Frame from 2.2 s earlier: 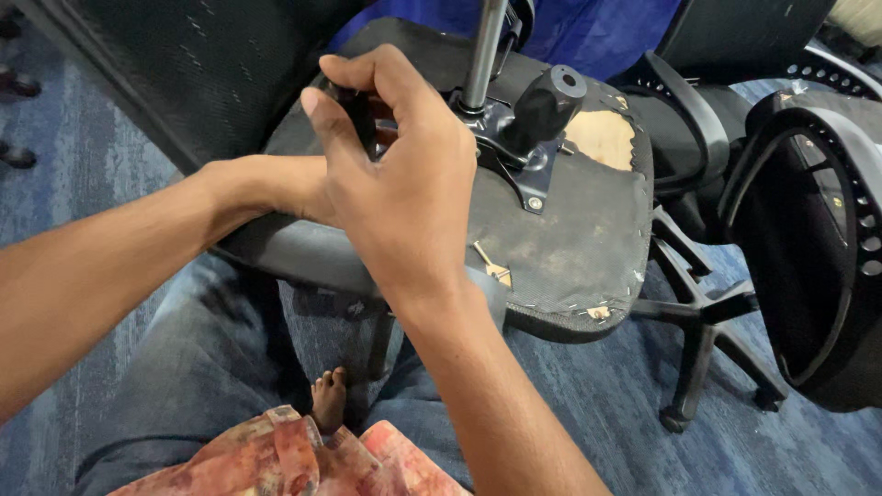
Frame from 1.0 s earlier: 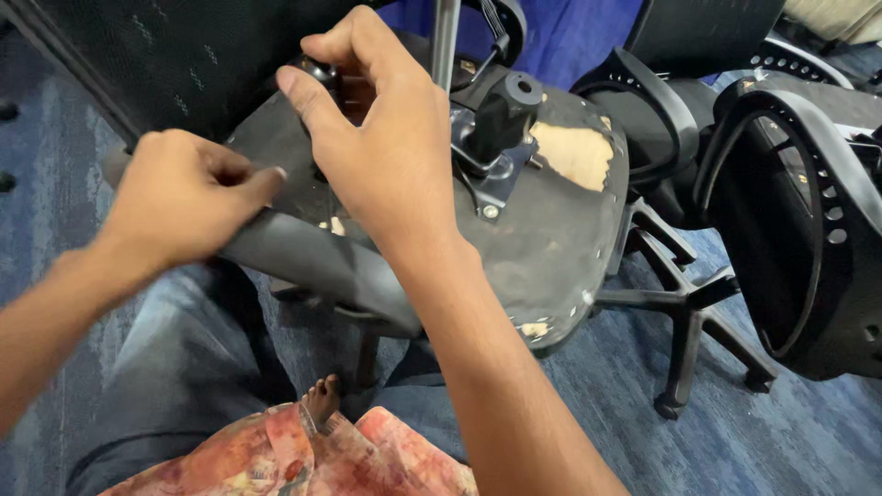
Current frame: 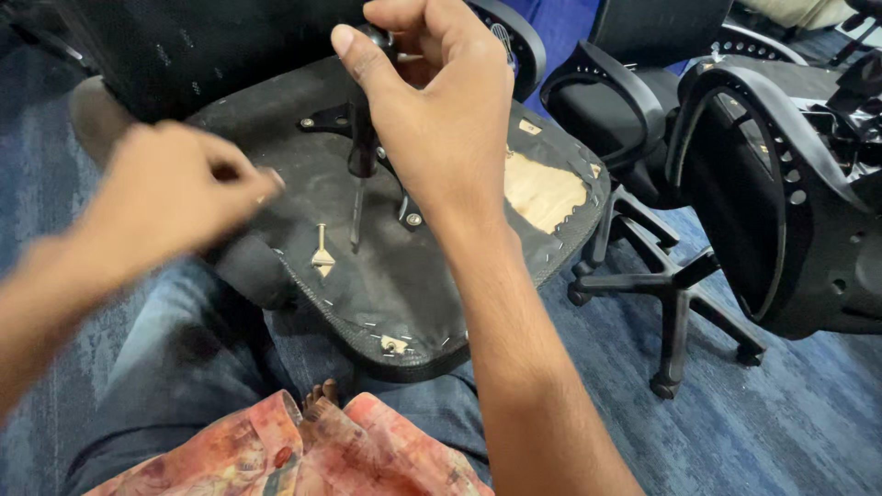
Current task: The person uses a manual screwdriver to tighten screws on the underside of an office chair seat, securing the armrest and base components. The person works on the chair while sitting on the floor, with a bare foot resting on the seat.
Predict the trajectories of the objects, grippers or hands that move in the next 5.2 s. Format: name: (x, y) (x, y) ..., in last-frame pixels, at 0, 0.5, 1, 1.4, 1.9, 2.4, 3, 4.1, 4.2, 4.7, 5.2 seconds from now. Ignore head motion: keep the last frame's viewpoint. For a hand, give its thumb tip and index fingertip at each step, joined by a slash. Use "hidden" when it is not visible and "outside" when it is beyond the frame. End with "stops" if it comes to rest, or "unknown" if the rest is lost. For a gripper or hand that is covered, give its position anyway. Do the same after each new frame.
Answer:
black-handled screwdriver: (362, 138) (334, 123) (274, 141) (251, 139) (236, 137) (275, 131) (290, 127) (221, 118) (220, 120) (222, 127) (214, 123)
black office chair with torn seat underside: (413, 186) (395, 193) (367, 191) (350, 189) (358, 190) (375, 182) (388, 187) stops
silver screw: (321, 236) (321, 236) (321, 236) (216, 179) (180, 176) (178, 159) (253, 214) (220, 205) (217, 204) (197, 206) (177, 199)
silver screw: hidden hidden (232, 229) (326, 268) stops
left hand: (254, 193)/(232, 193) (193, 187)/(218, 154) (223, 235)/(224, 227) (229, 193)/(215, 161) (200, 193)/(199, 178) (212, 199)/(216, 180) (252, 240)/(253, 226) (262, 231)/(239, 170) (267, 233)/(244, 173) (266, 235)/(251, 194) (268, 232)/(258, 200)
right hand: (348, 35)/(372, 15) (338, 9)/(357, 17) (251, 25)/(276, 32) (217, 24)/(247, 33) (194, 27)/(227, 27) (251, 19)/(281, 27) (277, 22)/(301, 32) (179, 36)/(217, 17) (183, 33)/(215, 12) (188, 35)/(211, 15) (166, 22)/(188, 7)

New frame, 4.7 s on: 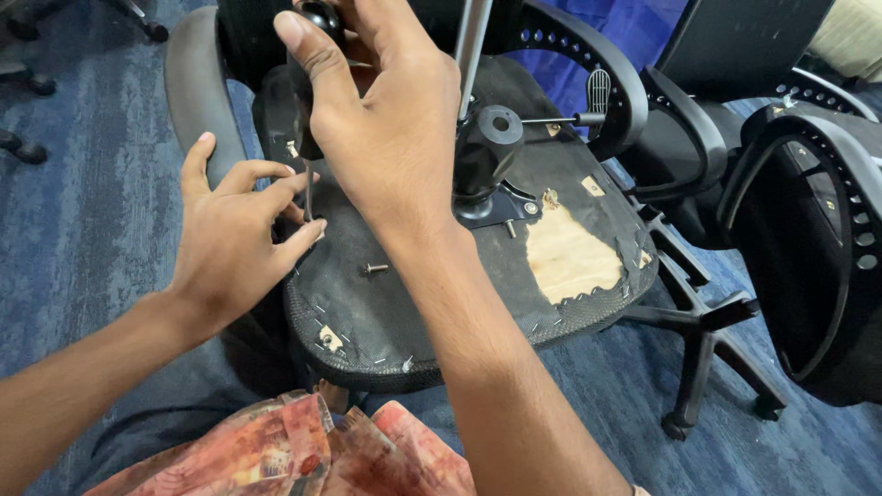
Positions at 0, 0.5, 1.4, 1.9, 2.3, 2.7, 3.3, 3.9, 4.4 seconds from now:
black-handled screwdriver: (306, 121) (298, 116) (266, 68) (259, 55) (274, 63) (268, 57) (274, 64) (275, 57) (271, 54)
left hand: (319, 228)/(309, 185) (322, 225)/(316, 192) (318, 220)/(302, 208) (308, 225)/(290, 199) (310, 226)/(304, 198) (313, 225)/(306, 201) (310, 219)/(304, 193) stops
right hand: (290, 23)/(313, 4) (269, 7)/outside (216, 24)/outside (212, 35)/(247, 3) (226, 29)/(251, 5) (206, 31)/(246, 12) (213, 17)/(248, 14) (208, 11)/(251, 19) (214, 33)/(243, 28)

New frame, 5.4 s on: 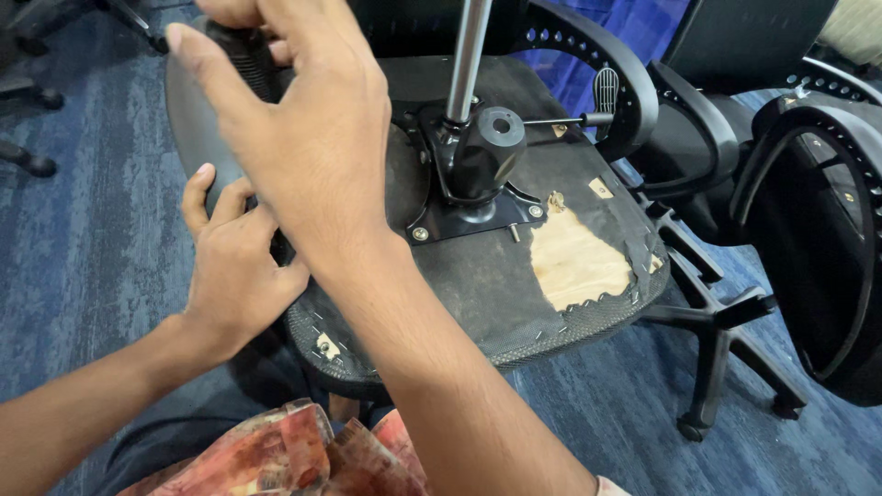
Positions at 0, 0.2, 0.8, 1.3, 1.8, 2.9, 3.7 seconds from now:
black-handled screwdriver: (254, 72) (248, 79) (253, 80) (258, 78) (269, 72) (332, 55) (287, 122)
left hand: (317, 245)/(307, 213) (322, 244)/(317, 212) (326, 242)/(313, 219) (317, 238)/(308, 213) (315, 238)/(304, 221) (315, 230)/(292, 173) (314, 222)/(283, 158)
right hand: (188, 37)/(220, 36) (187, 48)/(197, 44) (175, 53)/(204, 58) (205, 54)/(230, 44) (211, 46)/(233, 36) (289, 37)/(324, 24) (252, 44)/(301, 53)

